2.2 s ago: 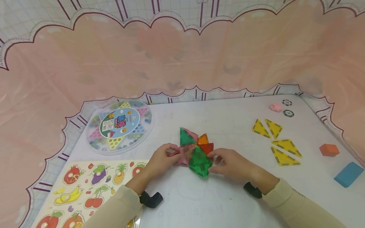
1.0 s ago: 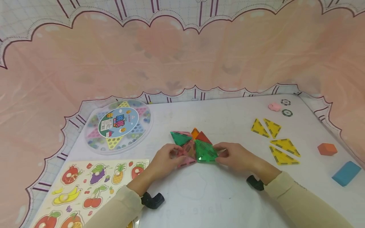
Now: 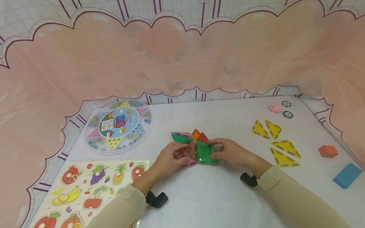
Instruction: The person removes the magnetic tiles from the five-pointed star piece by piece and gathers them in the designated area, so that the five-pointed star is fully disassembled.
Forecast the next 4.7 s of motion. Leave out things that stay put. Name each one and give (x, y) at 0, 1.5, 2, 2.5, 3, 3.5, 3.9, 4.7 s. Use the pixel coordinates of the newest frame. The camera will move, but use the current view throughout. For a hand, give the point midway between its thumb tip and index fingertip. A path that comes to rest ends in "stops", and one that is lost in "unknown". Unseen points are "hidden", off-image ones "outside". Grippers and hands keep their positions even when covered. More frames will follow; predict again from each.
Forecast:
green triangular magnetic tile: (207, 151) (224, 145) (240, 142) (246, 140) (247, 139) (250, 140) stops
green triangular magnetic tile: (203, 157) (206, 156) (205, 156) (205, 156) (205, 156) (205, 156) (204, 156) (213, 164)
right hand: (205, 150) (222, 146) (238, 142) (244, 140) (238, 141) (208, 162) (201, 159) (210, 165)

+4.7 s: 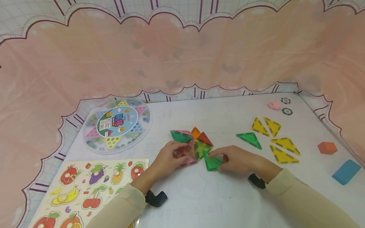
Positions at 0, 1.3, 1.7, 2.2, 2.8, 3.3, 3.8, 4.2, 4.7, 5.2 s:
green triangular magnetic tile: (212, 162) (244, 150) stops
dark green triangular magnetic tile: (180, 137) (180, 137) (180, 137) (180, 137) (181, 138) (180, 139) (177, 145) (176, 148) stops
pink triangular magnetic tile: (184, 132) (184, 132) (184, 132) (184, 132) (185, 132) (183, 133) (175, 138) (172, 143) stops
left hand: (185, 151) (185, 151) (185, 152) (184, 150) (173, 132) (174, 136) (169, 143) (166, 148) (168, 151) (169, 149)
right hand: (210, 163) (244, 152) (245, 151) (237, 152) (204, 162) (202, 158) (197, 151) (192, 148) stops

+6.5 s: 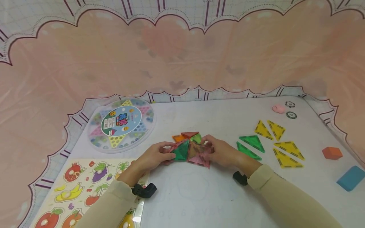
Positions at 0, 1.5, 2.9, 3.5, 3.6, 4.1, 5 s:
pink triangular magnetic tile: (200, 151) (227, 125) stops
pink triangular magnetic tile: (199, 160) (197, 160) (196, 159) (195, 161) (195, 163) (207, 154) (223, 133)
right hand: (198, 151) (225, 121) (197, 155) (194, 162) (194, 164) (210, 156) (222, 133)

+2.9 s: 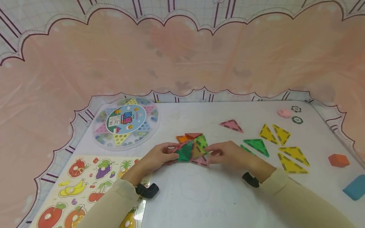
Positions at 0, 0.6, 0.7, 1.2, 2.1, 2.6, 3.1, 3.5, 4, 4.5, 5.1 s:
pink triangular magnetic tile: (201, 160) (200, 163) (199, 164) (212, 156) (228, 135) stops
right hand: (202, 156) (198, 163) (198, 165) (214, 157) (226, 135) (228, 132) (227, 132) (228, 133) (212, 148) (201, 160) (201, 158)

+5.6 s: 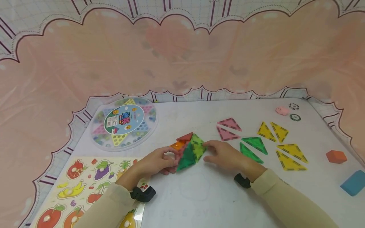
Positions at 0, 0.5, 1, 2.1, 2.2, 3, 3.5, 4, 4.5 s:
dark green triangular magnetic tile: (186, 158) (192, 158) (194, 157) (196, 157) (196, 157) (207, 163) (224, 157) (227, 151) (227, 148)
pink triangular magnetic tile: (179, 156) (184, 161) (187, 164) (188, 165) stops
left hand: (175, 158) (180, 149) (184, 150) (183, 153) stops
right hand: (199, 152) (195, 155) (189, 157) (190, 159) (191, 159) (204, 164) (220, 159) (225, 152) (200, 164)

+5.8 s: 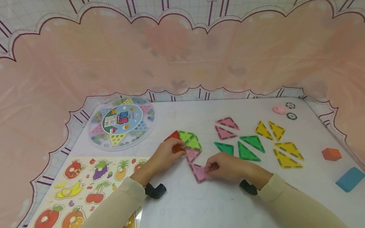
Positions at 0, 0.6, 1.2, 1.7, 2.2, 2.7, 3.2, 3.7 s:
multicolored magnetic tile star assembly: (185, 143) (186, 143) (186, 141) (187, 140) (185, 141) (182, 144) (181, 147) (182, 155)
pink triangular magnetic tile: (199, 173) (214, 161) stops
left hand: (181, 149) (183, 146) (182, 145) (183, 145) (182, 148) (177, 149) (176, 154) (175, 162)
right hand: (203, 174) (217, 164) (215, 162) (215, 163) (215, 163) (212, 163) (212, 162) (209, 162)

